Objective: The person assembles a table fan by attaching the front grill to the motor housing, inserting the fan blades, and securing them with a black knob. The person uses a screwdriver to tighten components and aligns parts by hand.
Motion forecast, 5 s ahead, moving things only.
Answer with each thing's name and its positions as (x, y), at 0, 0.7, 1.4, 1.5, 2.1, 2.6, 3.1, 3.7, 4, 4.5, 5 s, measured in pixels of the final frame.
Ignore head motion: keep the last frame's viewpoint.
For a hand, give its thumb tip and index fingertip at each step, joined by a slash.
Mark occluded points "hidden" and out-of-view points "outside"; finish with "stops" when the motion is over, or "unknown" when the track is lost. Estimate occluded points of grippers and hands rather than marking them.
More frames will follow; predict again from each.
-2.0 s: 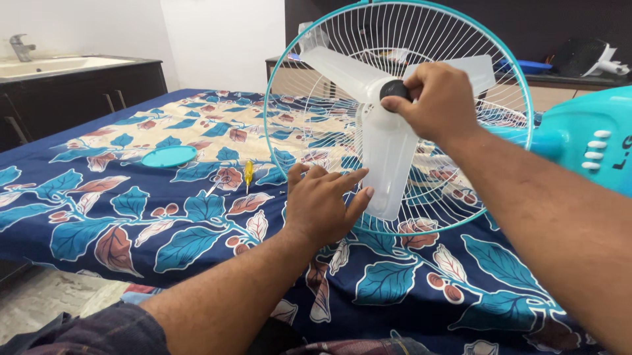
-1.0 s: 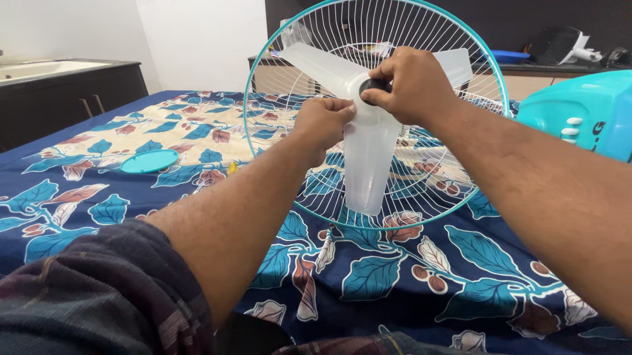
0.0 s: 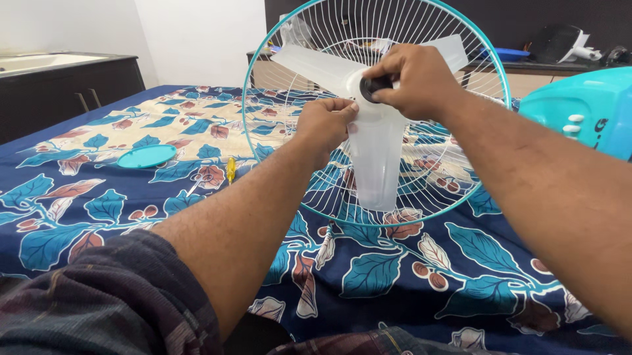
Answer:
left hand: (357, 106)/(358, 110) (357, 106)/(357, 108) (356, 106)/(356, 107) (357, 106)/(356, 108) (371, 125)/(365, 68) (365, 126)/(360, 83) (372, 123)/(369, 86) (363, 137)/(349, 124) (361, 138)/(351, 121) (370, 139)/(356, 129) (343, 124)/(340, 106)
right hand: (377, 96)/(370, 76) (371, 90)/(375, 60) (378, 94)/(394, 37) (379, 91)/(399, 41) (384, 120)/(404, 66) (383, 123)/(402, 72) (384, 122)/(402, 76) (365, 87)/(393, 79) (376, 94)/(374, 75) (364, 89)/(392, 83) (373, 92)/(386, 76)

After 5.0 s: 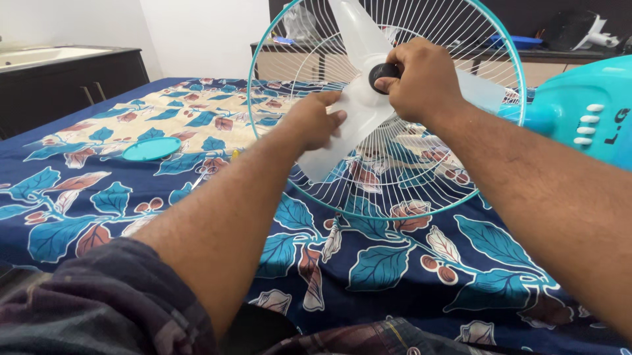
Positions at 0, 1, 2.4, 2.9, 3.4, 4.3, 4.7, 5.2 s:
left hand: (346, 116)/(343, 98) (414, 168)/(342, 122) (260, 151)/(264, 154) (271, 151)/(261, 150) (270, 149)/(260, 151) (277, 155)/(270, 161) (306, 178)/(304, 181) (302, 181)/(294, 180)
right hand: (377, 83)/(390, 67) (366, 72)/(400, 80) (529, 122)/(525, 129) (510, 136)/(506, 138) (506, 142)/(506, 142) (460, 162)/(472, 154) (336, 199)/(337, 193) (321, 196)/(326, 203)

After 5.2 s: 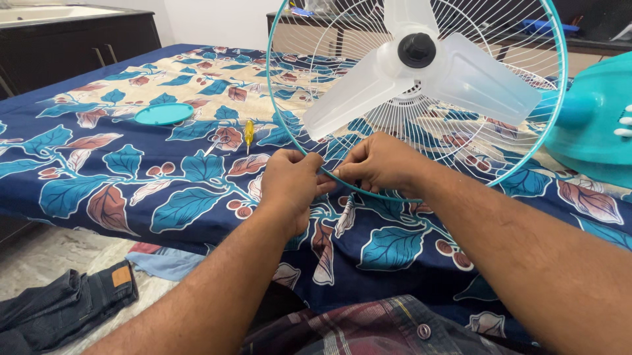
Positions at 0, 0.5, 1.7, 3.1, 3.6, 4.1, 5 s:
teal table fan with wire grill: (413, 88) (412, 88) (417, 86) (411, 73) (411, 79) (412, 83) (416, 85)
left hand: (319, 157)/(310, 156) (320, 159)/(303, 155) (517, 165)/(505, 161) (448, 95)/(445, 87) (252, 87)/(264, 101) (271, 91)/(282, 100) (265, 94)/(272, 98)
right hand: (338, 174)/(341, 181) (337, 175)/(339, 179) (550, 132)/(544, 142) (567, 90)/(588, 75) (559, 52)/(560, 56) (554, 54)/(562, 57) (331, 132)/(293, 94)

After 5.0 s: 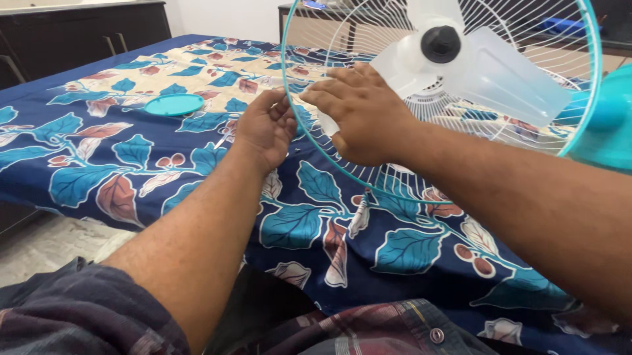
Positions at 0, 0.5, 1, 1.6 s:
teal table fan with wire grill: (433, 86) (435, 89) (453, 84) (432, 69)
left hand: (278, 90)/(284, 94) (279, 93)/(285, 97) (448, 84)/(449, 61) (593, 113)/(601, 51)
right hand: (344, 131)/(307, 91) (349, 140)/(303, 101) (608, 21)/(611, 30) (618, 33)/(586, 47)

